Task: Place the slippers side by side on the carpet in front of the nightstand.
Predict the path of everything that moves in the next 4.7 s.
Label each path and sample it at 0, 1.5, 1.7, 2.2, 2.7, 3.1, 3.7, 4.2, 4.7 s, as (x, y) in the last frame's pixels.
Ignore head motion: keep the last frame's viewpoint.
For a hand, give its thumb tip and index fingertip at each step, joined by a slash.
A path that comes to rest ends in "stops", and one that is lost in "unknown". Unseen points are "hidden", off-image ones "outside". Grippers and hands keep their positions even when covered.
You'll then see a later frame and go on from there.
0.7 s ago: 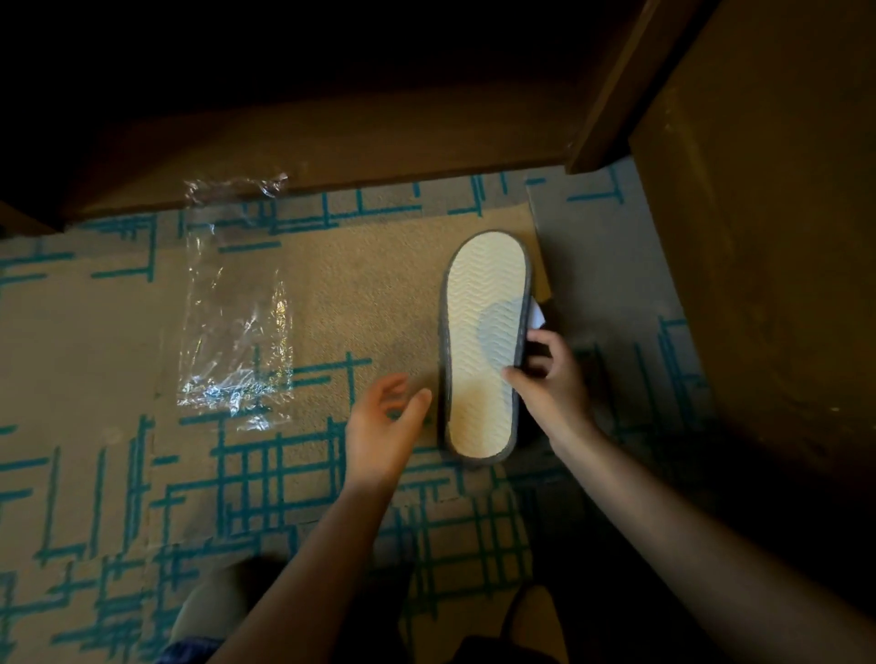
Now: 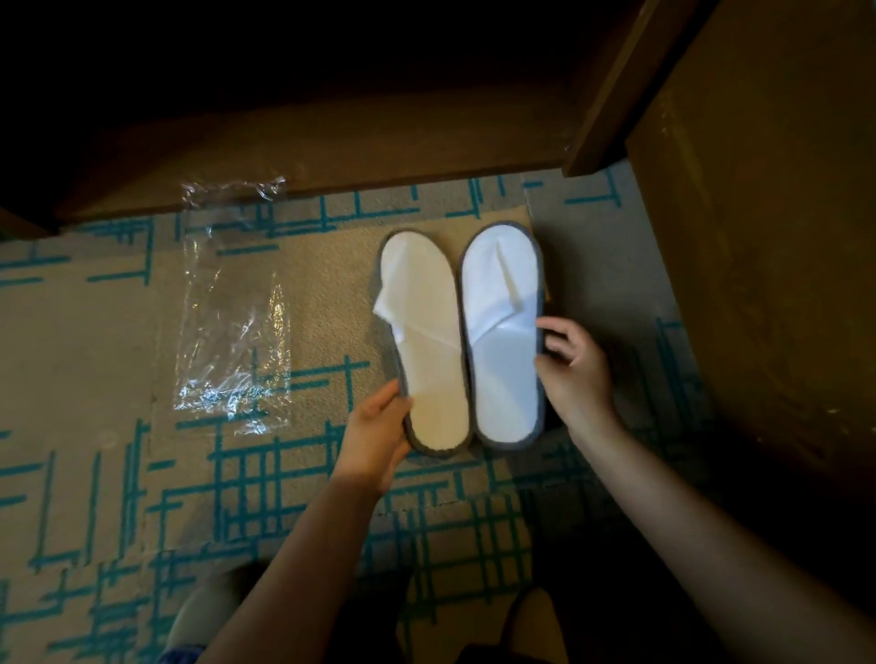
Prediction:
white slipper with grey trim: (424, 342) (417, 432) (449, 451) (485, 444) (486, 444) (503, 424) (507, 414) (509, 403) (533, 387)
white slipper with grey trim: (502, 335) (471, 359) (478, 358) (503, 344) (503, 343) (485, 327) (486, 322) (487, 322) (513, 308)
left hand: (415, 397)/(429, 376) (342, 419)/(308, 398) (363, 435)/(345, 433) (385, 397)/(367, 400) (457, 399)/(480, 340) (447, 395)/(431, 321) (436, 443)/(433, 347) (438, 444)/(417, 338) (463, 419)/(447, 320)
right hand: (530, 354)/(532, 321) (498, 381)/(514, 328) (508, 359)/(510, 341) (543, 317)/(533, 291) (473, 499)/(447, 459) (499, 458)/(492, 403) (510, 421)/(530, 341) (512, 408)/(509, 334) (540, 394)/(538, 323)

